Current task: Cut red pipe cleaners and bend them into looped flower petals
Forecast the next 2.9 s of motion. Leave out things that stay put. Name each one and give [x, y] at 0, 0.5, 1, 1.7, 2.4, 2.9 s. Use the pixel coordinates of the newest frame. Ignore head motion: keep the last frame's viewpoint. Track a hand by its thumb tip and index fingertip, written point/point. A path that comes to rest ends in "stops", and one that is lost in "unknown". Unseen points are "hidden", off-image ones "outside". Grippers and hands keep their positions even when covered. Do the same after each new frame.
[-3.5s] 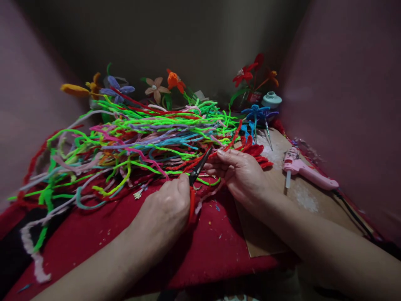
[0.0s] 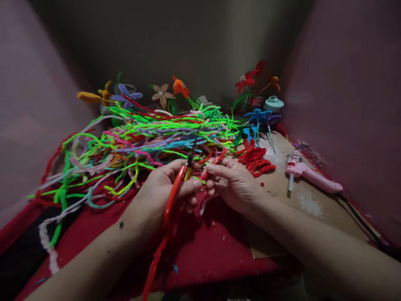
red and yellow handled scissors: [187, 167] [182, 167] [179, 166] [184, 171] [178, 168] hidden
long red pipe cleaner: [179, 211] [172, 209] [167, 206] [172, 209] [186, 184] [193, 181]
left hand: [206, 181]/[203, 170] [199, 179]/[192, 192] [192, 180]/[186, 202] [196, 186]/[190, 206] [195, 179]/[195, 177] unknown
right hand: [207, 166]/[207, 169] [214, 157]/[210, 167] [213, 162]/[207, 168] [212, 159]/[212, 163] [210, 162]/[210, 160] [215, 154]/[216, 153]

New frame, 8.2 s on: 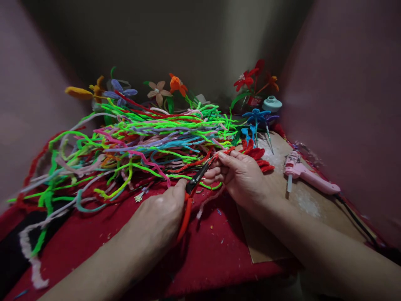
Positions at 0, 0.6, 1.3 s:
long red pipe cleaner: [216, 156] [189, 186] [189, 183]
right hand: [218, 154]/[221, 158] [211, 162]/[210, 164] [206, 168]/[207, 169]

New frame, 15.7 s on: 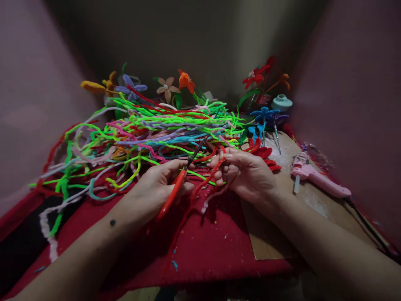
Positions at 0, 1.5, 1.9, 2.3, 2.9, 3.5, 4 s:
red and yellow handled scissors: [185, 170] [195, 172] stops
long red pipe cleaner: [202, 186] [205, 163] [208, 171] [198, 165] [196, 169] [198, 171] [204, 165]
left hand: [197, 185]/[197, 172] [181, 145]/[197, 145] [162, 139]/[178, 134] [140, 134]/[154, 127] [132, 132]/[144, 129] [164, 154]/[164, 140] [168, 152]/[168, 141]
right hand: [226, 157]/[224, 157] [230, 145]/[244, 153] [233, 141]/[246, 149] [232, 142]/[245, 153] [233, 141]/[245, 153] [241, 138]/[254, 150] [250, 129]/[262, 146]

